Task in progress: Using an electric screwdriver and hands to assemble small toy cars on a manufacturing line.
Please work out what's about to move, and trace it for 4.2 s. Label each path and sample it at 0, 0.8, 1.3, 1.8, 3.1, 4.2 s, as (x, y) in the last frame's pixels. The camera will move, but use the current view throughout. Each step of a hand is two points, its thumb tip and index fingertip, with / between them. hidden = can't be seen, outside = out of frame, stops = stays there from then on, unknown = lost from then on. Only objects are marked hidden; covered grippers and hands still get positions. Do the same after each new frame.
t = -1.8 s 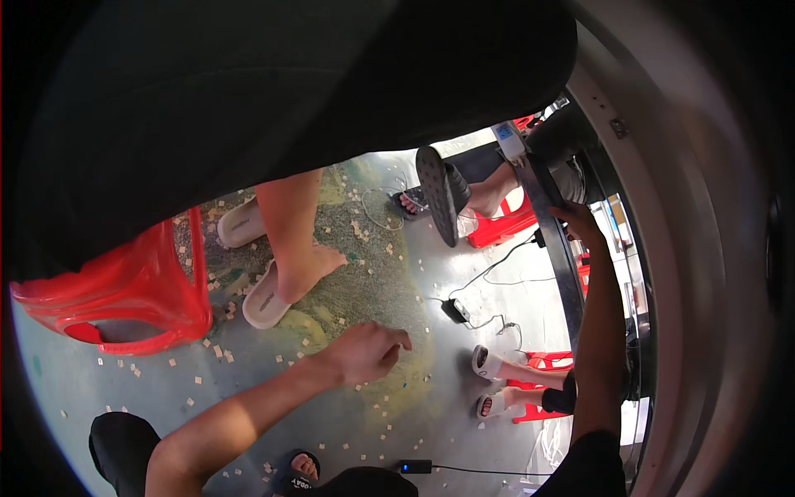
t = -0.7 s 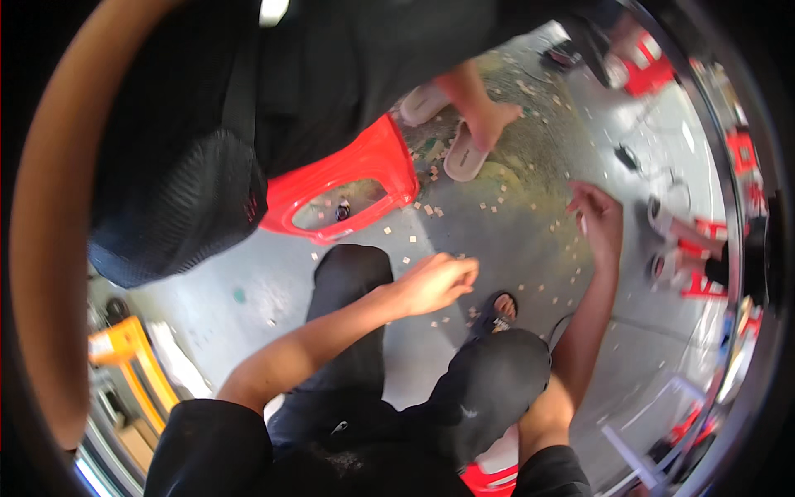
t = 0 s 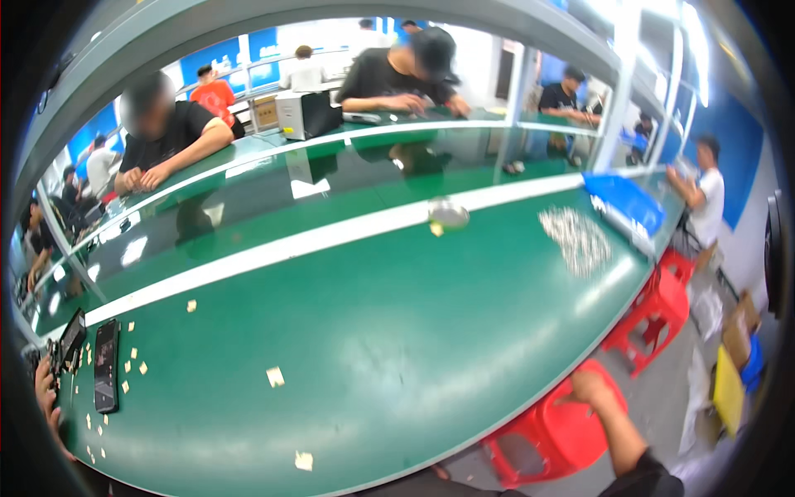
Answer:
left hand: (365, 464)/(361, 464) (496, 463)/(493, 460) (559, 430)/(552, 444) (532, 434)/(524, 439) (549, 480)/(554, 483) (634, 344)/(626, 349)
right hand: (559, 405)/(571, 376) (467, 382)/(447, 355) (554, 377)/(534, 367) (596, 341)/(589, 349) (610, 389)/(587, 382) (631, 255)/(628, 219)

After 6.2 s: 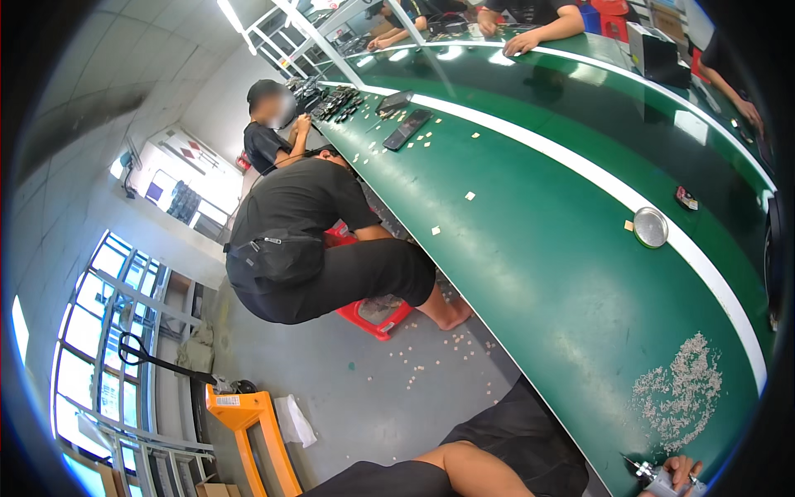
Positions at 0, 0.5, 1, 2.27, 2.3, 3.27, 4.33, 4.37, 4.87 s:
grey electric screwdriver: (671, 486) (671, 481) (671, 491) (683, 486) (683, 487) (630, 443) (651, 421) (650, 418) (636, 395)
small black and red toy car: (686, 199) (686, 199) (686, 199) (636, 161) (632, 153) (595, 376) (588, 397) stops

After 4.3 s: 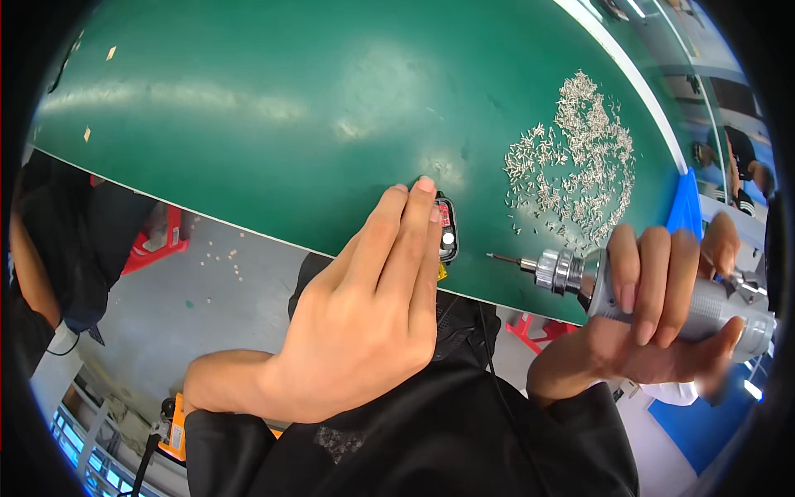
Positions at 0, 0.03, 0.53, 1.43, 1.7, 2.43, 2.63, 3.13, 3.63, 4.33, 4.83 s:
grey electric screwdriver: (652, 298) (651, 294) (620, 255) (690, 248) (722, 320) (630, 329) (632, 326) (630, 323) (660, 312) (672, 310) (666, 296)
small black and red toy car: (443, 231) (444, 230) (450, 232) (446, 227) (399, 218) (112, 64) stops
left hand: (393, 261)/(418, 219) (393, 260)/(417, 220) (403, 256)/(425, 225) (398, 255)/(425, 213) (358, 244)/(392, 202) (555, 62)/(571, 57) (552, 63)/(569, 63) (546, 60)/(554, 53) (491, 214)/(494, 199) (508, 288)/(509, 284) (499, 266)/(507, 272)
right hand: (733, 338)/(719, 264) (733, 333)/(719, 253) (694, 277)/(678, 235) (661, 229)/(605, 208) (698, 330)/(684, 283) (646, 322)/(636, 316) (646, 322)/(635, 316) (641, 316)/(633, 310) (667, 300)/(657, 290) (692, 302)/(680, 293) (690, 292)/(677, 281)

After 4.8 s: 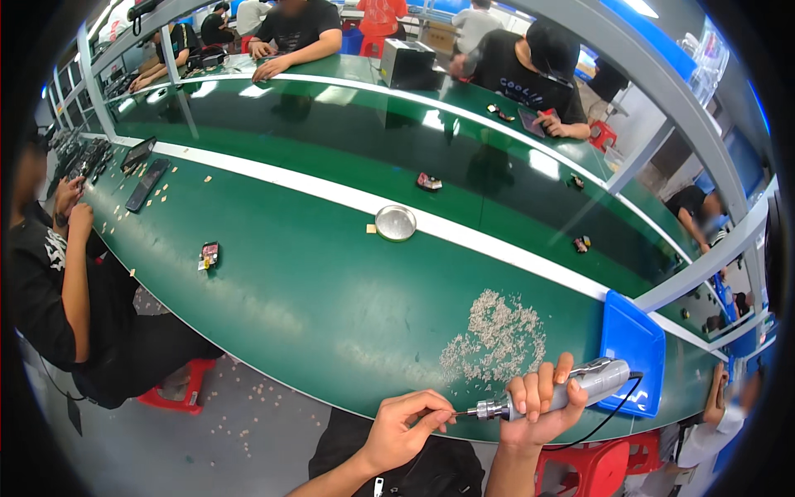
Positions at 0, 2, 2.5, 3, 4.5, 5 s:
grey electric screwdriver: (559, 391) (571, 387) (529, 404) (489, 426) (496, 370) (492, 369)
small black and red toy car: (429, 181) (388, 167) (432, 384) (419, 387) stops
left hand: (445, 412)/(451, 415) (359, 174)/(368, 156) (387, 390)/(413, 372) (397, 397)/(414, 379) (390, 409)/(406, 389) (392, 408)/(406, 388)
right hand: (578, 379)/(564, 379) (557, 376)/(548, 375) (512, 397)/(501, 398) (483, 422)/(470, 423) (539, 346)/(520, 351) (532, 345)/(510, 349)

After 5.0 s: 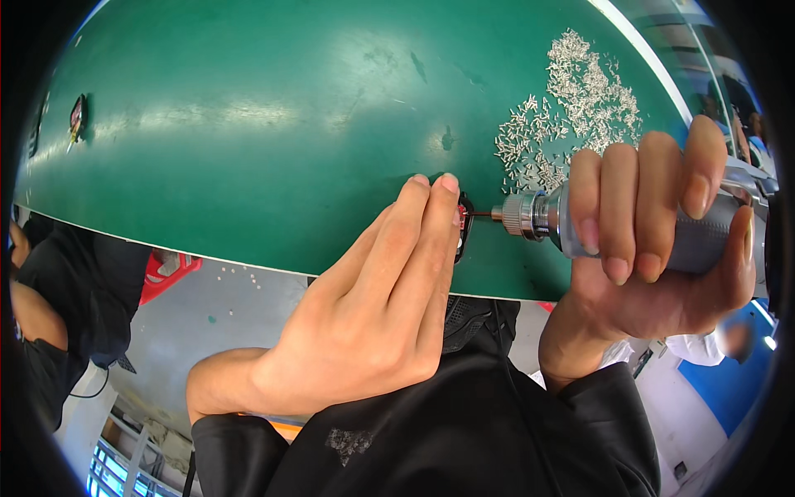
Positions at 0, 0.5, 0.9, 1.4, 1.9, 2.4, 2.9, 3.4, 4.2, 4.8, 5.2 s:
grey electric screwdriver: (646, 224) (657, 227) (670, 241) (716, 258) (654, 276) (659, 274) (657, 282) (657, 338) (659, 350) (697, 285) (684, 274)
small black and red toy car: (461, 226) (460, 226) (461, 229) (453, 240) (76, 121) (76, 121) (76, 121) hidden hidden hidden hidden
left hand: (401, 250)/(427, 213) (401, 254)/(429, 213) (421, 242)/(420, 217) (398, 254)/(432, 211) (382, 26)/outside (529, 28)/(553, 22) (433, 60)/(445, 57) (426, 325)/(433, 318) (427, 333)/(438, 331) (479, 281)/(477, 289) (549, 188)/(567, 139)
right hand: (749, 231)/(703, 201) (738, 234)/(693, 201) (724, 187)/(656, 194) (689, 262)/(659, 237) (664, 268)/(653, 268) (656, 275)/(646, 274) (658, 277)/(647, 276) (720, 347)/(711, 318) (719, 359)/(709, 344) (692, 275)/(681, 272) (696, 260)/(689, 257)

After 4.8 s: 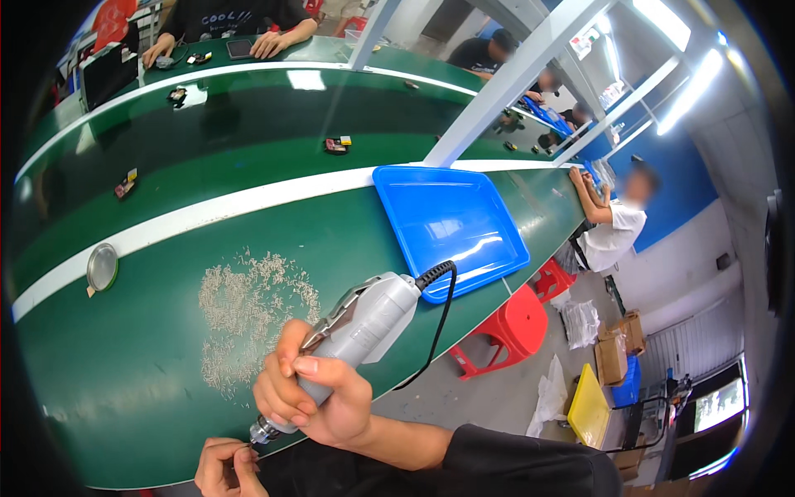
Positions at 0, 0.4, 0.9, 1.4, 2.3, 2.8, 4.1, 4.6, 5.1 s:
grey electric screwdriver: (342, 348) (383, 326) (376, 338) (363, 340) (307, 423) (297, 420) (248, 374) (237, 384) (243, 374)
small black and red toy car: (125, 185) (125, 185) (123, 185) (131, 240) (246, 414) (240, 421) (253, 423) stops
left hand: (244, 444)/(247, 448) (223, 385)/(204, 362) (127, 188)/(112, 189) (124, 269)/(124, 228) (248, 443)/(232, 421) (249, 447)/(235, 428) (245, 447)/(232, 422) stops
right hand: (305, 360)/(295, 367) (386, 304)/(374, 312) (374, 325)/(366, 330) (374, 323)/(366, 326) (278, 433)/(277, 434) (270, 423)/(274, 428) (242, 346)/(225, 361) (231, 351)/(216, 366) (237, 341)/(224, 353)

